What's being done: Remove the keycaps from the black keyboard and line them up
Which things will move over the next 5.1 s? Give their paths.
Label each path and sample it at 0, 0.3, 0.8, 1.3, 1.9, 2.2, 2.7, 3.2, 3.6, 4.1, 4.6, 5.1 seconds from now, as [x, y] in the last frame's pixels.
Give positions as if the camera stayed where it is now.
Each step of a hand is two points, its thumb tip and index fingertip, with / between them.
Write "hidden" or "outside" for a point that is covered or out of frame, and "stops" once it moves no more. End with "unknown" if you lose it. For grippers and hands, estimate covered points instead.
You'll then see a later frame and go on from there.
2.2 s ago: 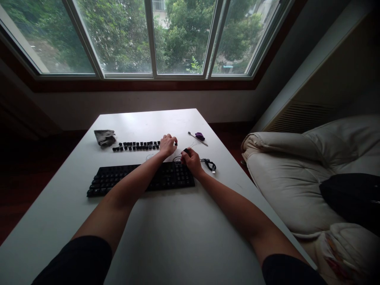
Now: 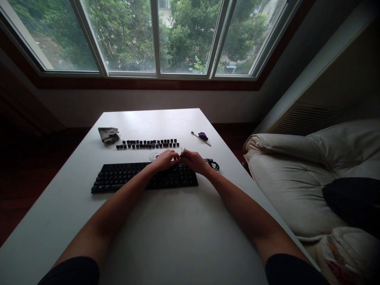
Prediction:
wire keycap puller: [182, 156] [182, 154] [181, 158] [182, 158] [185, 155] [187, 153] [190, 151] stops
right hand: [180, 160]/[181, 160] [181, 157]/[182, 159] [181, 163]/[180, 162] [181, 162]/[179, 161] [184, 157]/[184, 158] [185, 155]/[186, 157] [188, 151]/[188, 156] stops

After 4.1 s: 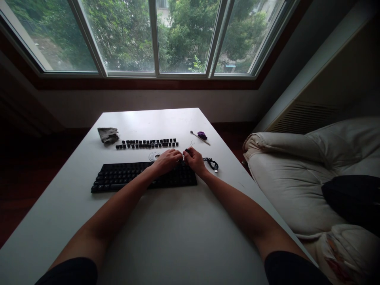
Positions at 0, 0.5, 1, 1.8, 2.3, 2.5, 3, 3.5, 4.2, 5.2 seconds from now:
wire keycap puller: [187, 150] [188, 149] [189, 150] [198, 148] [197, 148] [197, 148] [195, 148] [194, 149] [193, 148] [183, 156]
black keycap: [181, 158] [182, 157] [181, 157] [182, 145] stops
left hand: [179, 161]/[182, 161] [179, 162]/[184, 159] [181, 161]/[184, 158] [181, 146]/[183, 145] [182, 145]/[184, 142] [183, 145]/[185, 143] [182, 144]/[184, 143] [181, 144]/[183, 143] [181, 146]/[182, 145] [180, 161]/[181, 159]
right hand: [185, 151]/[186, 155] [185, 151]/[186, 154] [186, 150]/[186, 153] [195, 146]/[196, 150] [194, 147]/[194, 152] [193, 148]/[194, 152] [192, 148]/[192, 153] [192, 149]/[192, 153] [190, 148]/[191, 152] [182, 162]/[184, 161]

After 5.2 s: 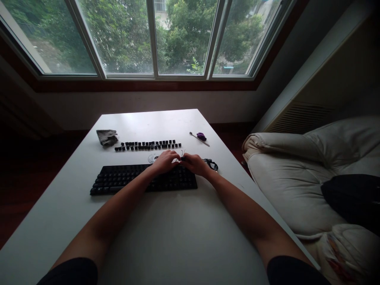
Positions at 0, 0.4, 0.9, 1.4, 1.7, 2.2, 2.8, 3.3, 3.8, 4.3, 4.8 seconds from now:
wire keycap puller: [182, 158] [182, 158] [184, 156] [183, 157] [182, 157] [180, 160] [182, 158] [185, 156] [187, 153] stops
right hand: [182, 163]/[183, 163] [180, 162]/[182, 163] [182, 159]/[184, 161] [181, 161]/[185, 163] [181, 162]/[183, 164] [179, 167]/[180, 166] [181, 161]/[182, 163] [182, 159]/[184, 160] [183, 156]/[184, 158] stops

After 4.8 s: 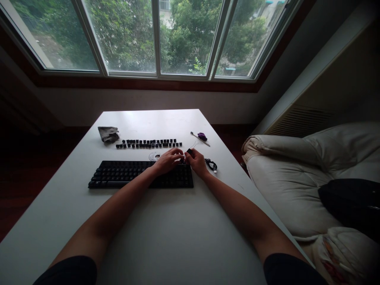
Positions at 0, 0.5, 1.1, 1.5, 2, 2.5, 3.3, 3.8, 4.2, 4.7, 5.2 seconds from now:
wire keycap puller: [190, 151] [189, 151] [195, 150] [196, 149] [196, 150] [196, 150] [188, 151] [185, 152] [184, 157] stops
black keycap: [182, 160] [182, 159] [178, 152] [183, 147] [185, 143] [184, 143] hidden hidden hidden hidden hidden
left hand: [181, 161]/[185, 160] [181, 161]/[185, 160] [177, 155]/[180, 151] [183, 147]/[184, 146] [185, 145]/[187, 143] [185, 144]/[186, 142] [180, 151]/[180, 151] [181, 163]/[182, 162] [181, 164]/[180, 162] [178, 164]/[181, 162] [181, 164]/[181, 163]
right hand: [186, 153]/[187, 156] [185, 153]/[187, 156] [190, 150]/[191, 154] [192, 149]/[193, 154] [192, 150]/[193, 154] [192, 150]/[192, 154] [185, 155]/[186, 154] [185, 157]/[186, 157] [183, 163]/[186, 162] stops

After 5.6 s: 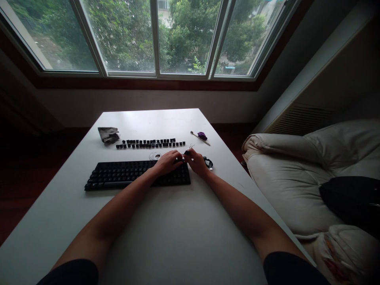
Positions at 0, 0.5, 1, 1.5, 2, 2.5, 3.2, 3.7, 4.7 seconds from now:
wire keycap puller: [187, 153] [190, 152] [190, 151] [190, 151] [199, 148] [210, 143] [204, 146] stops
black keycap: hidden [182, 160] [182, 160] [183, 159] [181, 154] [187, 142] stops
left hand: [182, 163]/[181, 160] [179, 161]/[184, 153] [179, 162]/[183, 157] [182, 162]/[185, 160] [180, 155]/[183, 152] [187, 145]/[188, 142] stops
right hand: [185, 157]/[186, 156] [186, 155]/[187, 155] [187, 153]/[187, 154] [187, 153]/[188, 155] [196, 147]/[196, 151] [207, 142]/[206, 147] [200, 145]/[200, 148] stops

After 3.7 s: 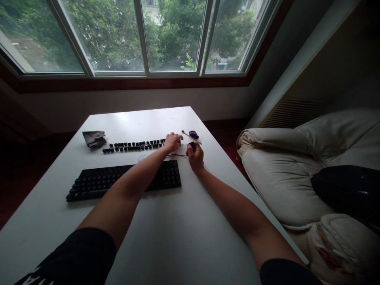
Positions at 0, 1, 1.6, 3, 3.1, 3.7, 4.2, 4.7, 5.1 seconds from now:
wire keycap puller: [192, 145] [191, 145] [191, 145] [173, 156] [174, 156] [175, 156] [177, 153] stops
left hand: [181, 144]/[183, 141] [178, 144]/[181, 141] [178, 144]/[181, 141] [171, 163]/[172, 161] [171, 163]/[172, 161] [173, 167]/[174, 163] [174, 165]/[174, 163] [173, 163]/[173, 160] [173, 164]/[172, 160]
right hand: [189, 145]/[189, 149] [187, 146]/[188, 150] [187, 146]/[188, 149] [174, 161]/[176, 161] [175, 161]/[176, 160] [175, 160]/[176, 160] [177, 156]/[177, 157] stops

